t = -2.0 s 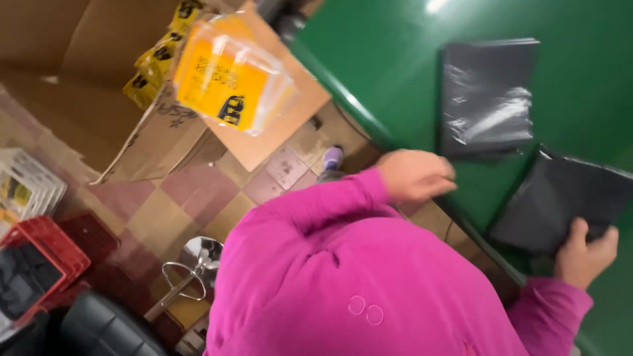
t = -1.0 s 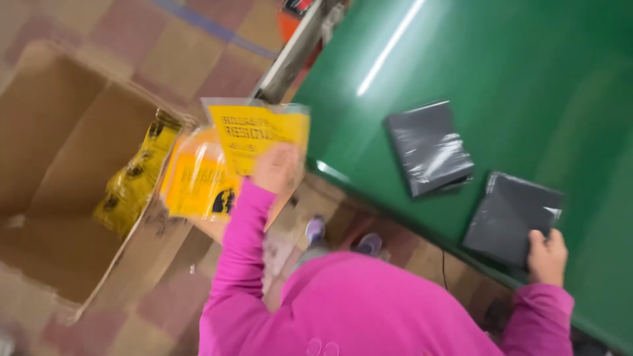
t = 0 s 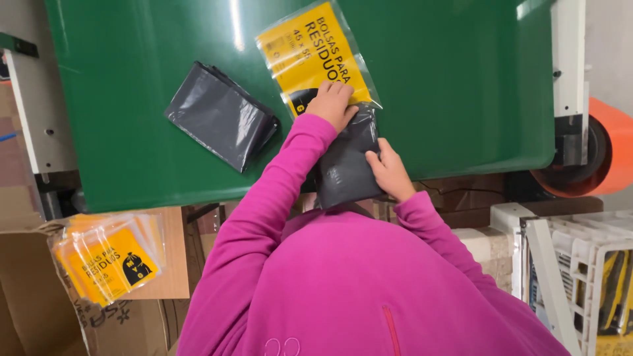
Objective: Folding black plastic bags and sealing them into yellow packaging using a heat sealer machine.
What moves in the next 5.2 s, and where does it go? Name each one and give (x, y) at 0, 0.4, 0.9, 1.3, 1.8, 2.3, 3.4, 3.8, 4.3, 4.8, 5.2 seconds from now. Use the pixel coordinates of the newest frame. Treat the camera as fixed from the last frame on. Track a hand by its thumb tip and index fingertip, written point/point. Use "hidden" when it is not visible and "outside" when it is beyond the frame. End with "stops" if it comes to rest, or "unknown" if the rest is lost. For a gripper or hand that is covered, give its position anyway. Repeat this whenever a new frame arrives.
folded black plastic bags: (348, 158) (347, 157) (352, 180) hidden hidden hidden hidden hidden hidden hidden hidden
folded black plastic bags: (222, 116) (222, 116) (222, 116) (222, 116) (240, 131) (274, 120) (304, 164) (263, 165) (252, 159) (279, 188) hidden
yellow printed packaging bag: (316, 61) (323, 62) (340, 126) (354, 56) (348, 89) stops
yellow printed packaging bag: (111, 261) (111, 261) (111, 261) (111, 261) (111, 261) (101, 267) (220, 78) (204, 69) (207, 68) (252, 137) (283, 36)
left hand: (354, 106)/(351, 96) (322, 126)/(311, 121) (312, 174)/(310, 170) (291, 94)/(285, 84) (195, 126)/(177, 116) (149, 253)/(141, 257) (248, 116)/(241, 112) (250, 116)/(240, 105) (202, 137)/(194, 136) (235, 194)/(229, 189) (221, 88)/(210, 73)
right hand: (368, 153)/(372, 147) (376, 118)/(379, 116) (386, 159)/(392, 169) (433, 68)/(432, 83) (243, 117)/(246, 92) (275, 118)/(281, 111) (320, 155)/(317, 142) (274, 152)/(279, 142) (263, 105)/(270, 107) (301, 166)/(306, 176) (352, 30)/(350, 48)

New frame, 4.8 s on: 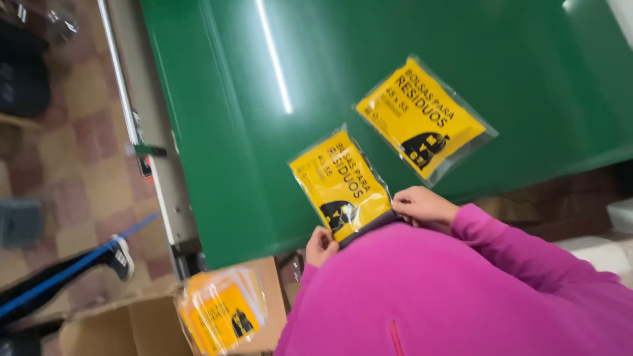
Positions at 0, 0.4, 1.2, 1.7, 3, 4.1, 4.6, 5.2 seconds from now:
yellow printed packaging bag: (423, 119) (423, 119) hidden hidden outside outside outside outside
yellow printed packaging bag: (341, 185) (371, 98) (426, 111) (439, 109) (613, 314) (628, 289) outside outside
left hand: (332, 240)/(326, 235) (322, 150)/(313, 140) (450, 132)/(419, 90) (437, 134)/(419, 97) outside/(623, 264) outside outside outside
right hand: (391, 202)/(398, 210) (430, 78)/(429, 93) (480, 127)/(484, 128) (492, 122)/(495, 124) outside outside outside outside

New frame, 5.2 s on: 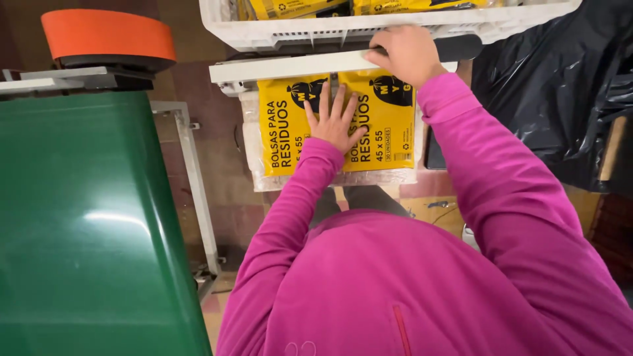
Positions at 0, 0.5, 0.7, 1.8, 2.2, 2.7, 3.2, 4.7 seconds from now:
yellow printed packaging bag: (381, 121) (381, 121) (381, 121) (381, 121) (381, 121) (381, 121) (381, 121) (398, 132)
yellow printed packaging bag: (295, 124) (295, 124) (295, 124) (295, 124) (295, 124) (295, 124) (295, 124) (300, 154)
white heat sealer arm: (341, 61) (334, 67) (338, 68) (338, 62) (332, 60) (335, 59) (333, 52) (351, 42)
left hand: (366, 129)/(353, 92) (325, 109)/(310, 90) (325, 113)/(296, 88) (389, 134)/(362, 102) (399, 151)/(376, 117) (397, 151)/(374, 118) (308, 124)/(265, 118) (297, 163)/(282, 162)
right hand: (366, 54)/(377, 48) (364, 61)/(373, 50) (364, 61)/(372, 50) (369, 59)/(373, 50) (369, 59)/(374, 49) (370, 56)/(374, 47) (377, 55)/(379, 45) (413, 129)/(406, 117)

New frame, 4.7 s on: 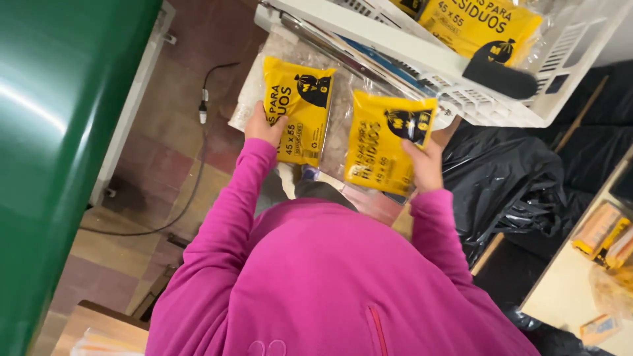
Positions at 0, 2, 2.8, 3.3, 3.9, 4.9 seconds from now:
left hand: (286, 118)/(272, 110) outside outside (61, 292)/(19, 288) outside outside

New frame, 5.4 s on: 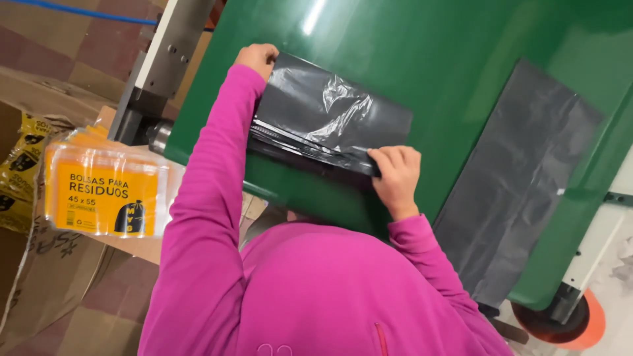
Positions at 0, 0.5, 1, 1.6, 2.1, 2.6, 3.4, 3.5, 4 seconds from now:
stack of black plastic bags: (331, 117) (333, 129) (344, 141) (365, 165) stops
stack of black plastic bags: (516, 183) (516, 183) (516, 183) (516, 183) (517, 206) (509, 168) (491, 175) (498, 195) (498, 214)
left hand: (270, 59)/(276, 53) (334, 136)/(338, 99) (299, 188)/(299, 177) (355, 153)/(343, 123) (444, 267)/(458, 266) (476, 163)/(471, 151) (456, 151)/(443, 148) (453, 150)/(444, 145) (488, 184)/(501, 168)
right hand: (380, 165)/(372, 151) (334, 120)/(350, 94) (322, 191)/(329, 164) (387, 248)/(380, 237) (450, 286)/(461, 283) (568, 178)/(592, 166) (570, 156)/(584, 152) (580, 197)/(594, 197) (511, 228)/(531, 214)

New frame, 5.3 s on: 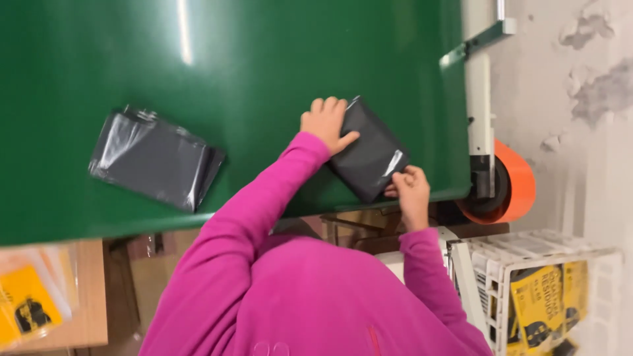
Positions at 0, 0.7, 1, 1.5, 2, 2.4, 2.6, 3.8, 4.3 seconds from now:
stack of black plastic bags: (155, 159) (155, 159) (155, 159) (155, 159) (155, 159) (155, 159) (155, 159) (155, 159) (157, 199)
stack of black plastic bags: (366, 148) (341, 132) (371, 109) (449, 196) (346, 198) (337, 197) (314, 203) hidden hidden
yellow printed packaging bag: (25, 300) (25, 300) (25, 300) (55, 195) (208, 132) (254, 116) (253, 119) (259, 140) (227, 168)
left hand: (356, 135)/(341, 103) (307, 198)/(305, 182) (115, 270)/(113, 270) (86, 194)/(86, 194) (264, 158)/(262, 156) (296, 149)/(293, 147) (303, 160)/(295, 149) (241, 159)/(234, 152) (108, 197)/(95, 187)
right hand: (397, 173)/(401, 166) (361, 133)/(370, 128) (371, 120)/(385, 109) (452, 206)/(461, 209) (363, 195)/(364, 182) (355, 200)/(357, 186) (335, 199)/(337, 188) (366, 128)/(367, 146) (158, 179)/(159, 154)

